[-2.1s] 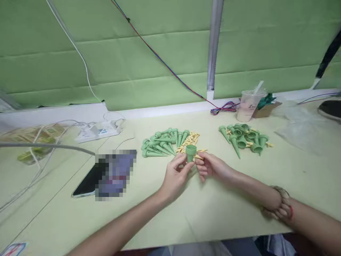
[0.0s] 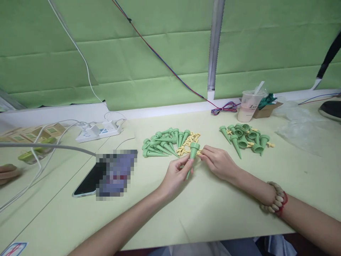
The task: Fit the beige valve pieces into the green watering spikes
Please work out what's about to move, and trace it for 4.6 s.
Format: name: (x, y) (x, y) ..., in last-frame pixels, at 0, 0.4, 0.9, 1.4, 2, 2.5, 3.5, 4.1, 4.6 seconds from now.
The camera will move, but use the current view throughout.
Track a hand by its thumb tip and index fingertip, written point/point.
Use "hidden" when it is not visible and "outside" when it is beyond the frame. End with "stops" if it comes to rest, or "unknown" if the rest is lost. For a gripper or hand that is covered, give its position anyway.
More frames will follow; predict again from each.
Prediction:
left hand: (195, 159)/(197, 172) (195, 161)/(197, 168) (194, 158)/(199, 162) (195, 161)/(199, 158) (194, 159)/(197, 164) (195, 164)/(198, 169) (194, 160)/(196, 165) (193, 164)/(195, 167) (192, 161)/(192, 154)
right hand: (200, 155)/(202, 162) (200, 147)/(208, 165) (200, 155)/(200, 158) (200, 151)/(202, 164) (199, 155)/(200, 156) (202, 158)/(206, 164) (199, 154)/(198, 153) (197, 150)/(199, 165) (197, 157)/(196, 151)

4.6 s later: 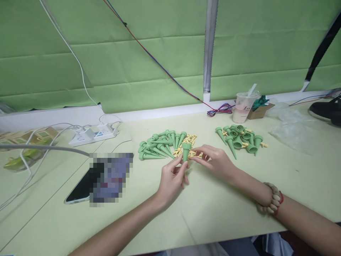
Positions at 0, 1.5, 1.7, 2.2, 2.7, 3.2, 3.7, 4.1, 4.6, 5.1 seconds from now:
green watering spike: (185, 154) (187, 154) (175, 151) (180, 155) (178, 154) (180, 155) (183, 155) (189, 157) (185, 154) (189, 157)
beige valve piece: (192, 154) (193, 155) (178, 145) hidden hidden hidden (176, 152) hidden hidden hidden
beige valve piece: hidden hidden hidden (195, 156) (196, 148) (198, 148) (193, 153) (199, 159) (195, 157) (198, 158)
left hand: (188, 163)/(189, 155) (189, 162)/(190, 156) (179, 154)/(181, 152) (184, 157)/(180, 154) (188, 158)/(180, 154) (189, 160)/(185, 155) (189, 164)/(189, 163) (189, 166)/(193, 169) (185, 162)/(185, 170) (183, 164)/(191, 163)
right hand: (193, 159)/(192, 153) (196, 149)/(193, 167) (198, 150)/(197, 154) (199, 158)/(197, 158) (197, 149)/(195, 148) (199, 149)/(193, 146) (196, 154)/(194, 155) (198, 149)/(204, 171) (193, 159)/(195, 159) (196, 154)/(204, 176)

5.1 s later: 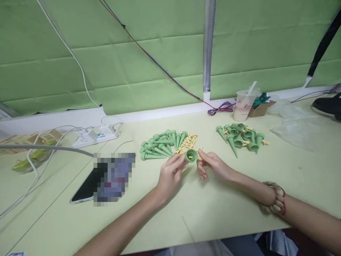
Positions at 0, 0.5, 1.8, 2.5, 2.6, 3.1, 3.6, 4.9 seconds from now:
green watering spike: (190, 156) (184, 152) (187, 152) (189, 154) (189, 156) (187, 152) (189, 158) (187, 152)
beige valve piece: (199, 157) (193, 154) (195, 154) (199, 153) (197, 154) (195, 152) (197, 157) (195, 152)
left hand: (184, 163)/(193, 162) (184, 159)/(184, 166) (185, 160)/(189, 163) (191, 162)/(188, 160) (191, 164)/(187, 164) (188, 160)/(187, 156) (189, 165)/(188, 163) (188, 161)/(190, 165)
right hand: (197, 153)/(206, 174) (194, 154)/(194, 156) (194, 154)/(194, 156) (198, 153)/(198, 157) (198, 153)/(200, 161) (197, 155)/(197, 158) (195, 151)/(205, 165) (195, 153)/(198, 163)

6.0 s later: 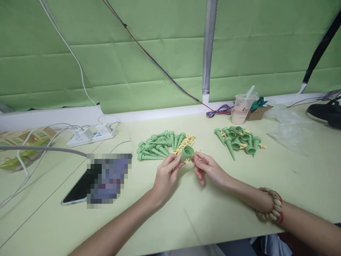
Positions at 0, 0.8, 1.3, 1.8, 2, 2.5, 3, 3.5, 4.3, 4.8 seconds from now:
green watering spike: (186, 154) (187, 154) (189, 157) (201, 140) hidden hidden hidden hidden hidden hidden
green watering spike: hidden hidden hidden hidden hidden hidden hidden hidden (156, 137) (181, 146)
left hand: (182, 163)/(187, 160) (181, 162)/(188, 155) (182, 163)/(188, 156) (183, 163)/(186, 152) (180, 159)/(184, 155) (179, 158)/(181, 157) (179, 159)/(182, 158) (164, 152)/(167, 144) (152, 141)/(161, 148) (182, 156)/(181, 158)
right hand: (191, 156)/(194, 166) (192, 154)/(196, 166) (198, 150)/(195, 166) (205, 137)/(203, 131) (236, 119)/(232, 113) (247, 120)/(247, 115) (232, 129)/(231, 127) (219, 137)/(217, 134) (198, 154)/(193, 150) (198, 156)/(193, 155)

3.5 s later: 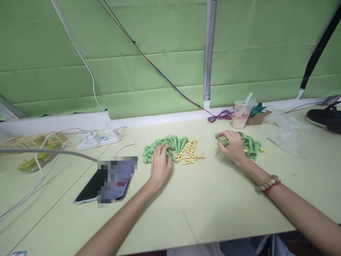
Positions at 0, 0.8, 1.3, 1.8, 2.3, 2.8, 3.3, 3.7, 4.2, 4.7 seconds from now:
green watering spike: hidden (161, 141) (184, 149) (184, 156) (200, 176) (205, 185) (207, 183) (189, 162) (177, 154) (178, 154)
left hand: (169, 155)/(171, 147) (157, 145)/(165, 151) (186, 159)/(185, 161) (193, 163)/(192, 164) (201, 187)/(205, 189) (198, 191)/(200, 192) (200, 188)/(203, 187) (195, 174)/(192, 170) (186, 161)/(181, 158) (188, 161)/(182, 159)
right hand: (220, 141)/(218, 138) (201, 157)/(196, 153) (200, 159)/(195, 158) (200, 162)/(191, 154) (194, 180)/(183, 169) (193, 169)/(187, 159) (194, 168)/(189, 163) (196, 164)/(191, 163) (198, 157)/(192, 155) (195, 165)/(191, 160)

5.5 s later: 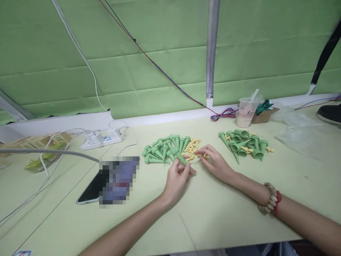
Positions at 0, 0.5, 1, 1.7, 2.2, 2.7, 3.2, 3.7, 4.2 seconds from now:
green watering spike: (180, 157) (183, 157) (180, 159) (177, 159) (176, 160) (178, 159) (183, 158) (178, 157) (186, 162)
beige valve piece: (200, 156) (199, 154) (202, 156) (213, 148) (211, 149) (204, 153) (199, 152) (200, 157) (197, 159)
left hand: (192, 162)/(189, 160) (195, 165)/(185, 158) (193, 164)/(185, 158) (191, 162)/(182, 161) (190, 161)/(184, 165) (183, 161)/(184, 168) (186, 163)/(186, 162) (181, 159)/(182, 162) (194, 164)/(188, 158)
right hand: (201, 156)/(194, 154) (198, 155)/(199, 153) (201, 152)/(202, 158) (212, 140)/(211, 149) (209, 141)/(208, 152) (203, 148)/(202, 151) (201, 152)/(198, 155) (200, 154)/(199, 158) (200, 158)/(197, 157)

